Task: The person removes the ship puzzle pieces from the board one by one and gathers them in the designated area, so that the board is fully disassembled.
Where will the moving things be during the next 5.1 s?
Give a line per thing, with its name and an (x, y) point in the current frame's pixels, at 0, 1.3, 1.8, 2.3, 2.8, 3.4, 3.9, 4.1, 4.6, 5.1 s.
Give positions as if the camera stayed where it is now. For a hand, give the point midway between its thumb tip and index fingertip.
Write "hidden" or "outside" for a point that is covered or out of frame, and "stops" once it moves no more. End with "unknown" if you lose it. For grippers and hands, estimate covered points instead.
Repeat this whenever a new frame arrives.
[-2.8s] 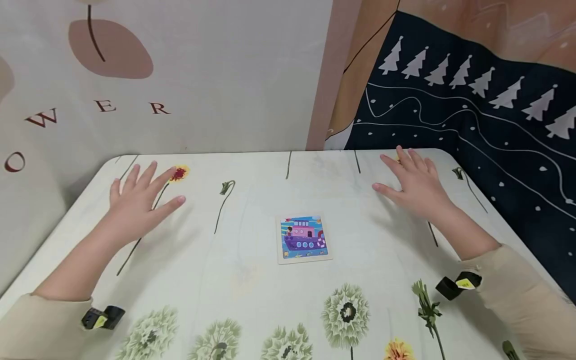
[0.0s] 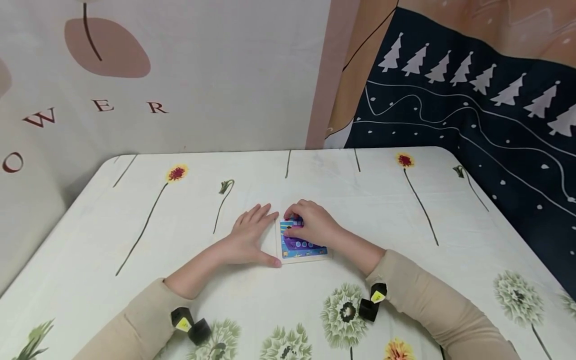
puzzle piece with striped funnel: (287, 226) (287, 224) (287, 224) (294, 222) (315, 216) (335, 213) stops
right hand: (276, 226) (278, 222) (279, 220) (287, 217) (309, 211) (329, 208) (329, 210) (328, 210) (328, 213) (319, 210)

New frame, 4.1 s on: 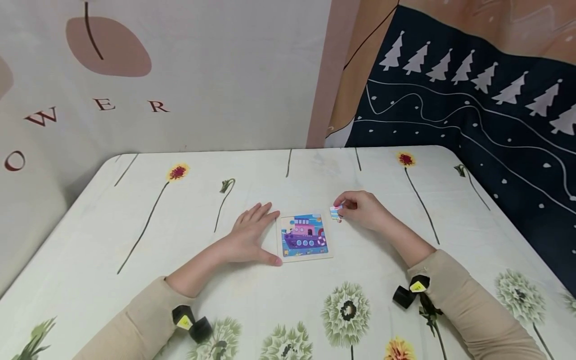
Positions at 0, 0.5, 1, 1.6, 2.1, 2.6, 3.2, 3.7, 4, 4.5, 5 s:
right hand: (328, 209) (329, 211) (320, 209) (300, 217) (289, 222) (288, 224) (288, 224) (289, 224) (289, 223) (289, 220) (295, 211)

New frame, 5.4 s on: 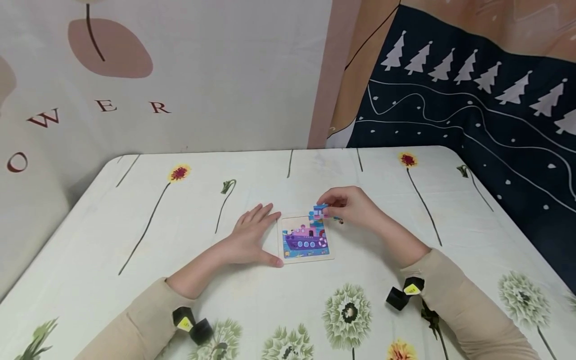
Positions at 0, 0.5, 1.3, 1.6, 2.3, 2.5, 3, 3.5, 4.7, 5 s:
blue puzzle piece with cabin windows: (319, 212) (345, 210) (358, 210) stops
right hand: (312, 208) (340, 205) (353, 208) (352, 209) (352, 209) (349, 205) (333, 209) (314, 218) (304, 229) (303, 230)

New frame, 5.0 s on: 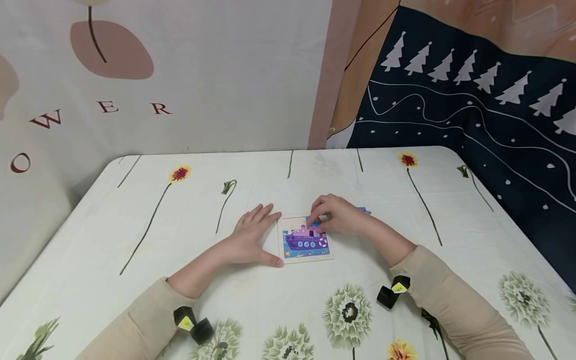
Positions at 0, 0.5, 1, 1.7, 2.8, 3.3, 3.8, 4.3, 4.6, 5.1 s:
light blue corner puzzle piece: (315, 222) (310, 224) (311, 225) (327, 221) (379, 205) (381, 208) stops
right hand: (303, 230) (303, 231) (302, 223) (321, 218) (375, 200) (376, 205) (376, 208) (373, 200) (361, 202) (332, 208)

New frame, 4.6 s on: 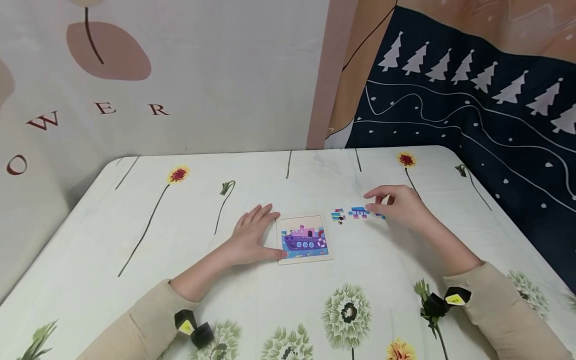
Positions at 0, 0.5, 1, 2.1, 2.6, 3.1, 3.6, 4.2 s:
right hand: (359, 202) (330, 208) (304, 221) (285, 237) (285, 238) (285, 237) (287, 234) (287, 232)

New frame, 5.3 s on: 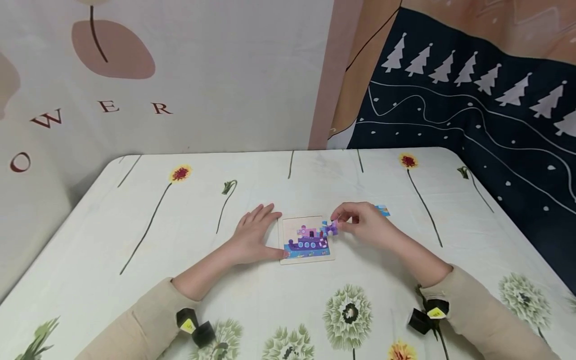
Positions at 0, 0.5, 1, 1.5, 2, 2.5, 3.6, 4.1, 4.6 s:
purple ship bow puzzle piece: (329, 229) (346, 231) (345, 233) (345, 233) (345, 236) hidden hidden hidden hidden
right hand: (327, 224) (343, 227) (342, 230) (340, 230) (332, 227) (310, 228) (297, 236) stops

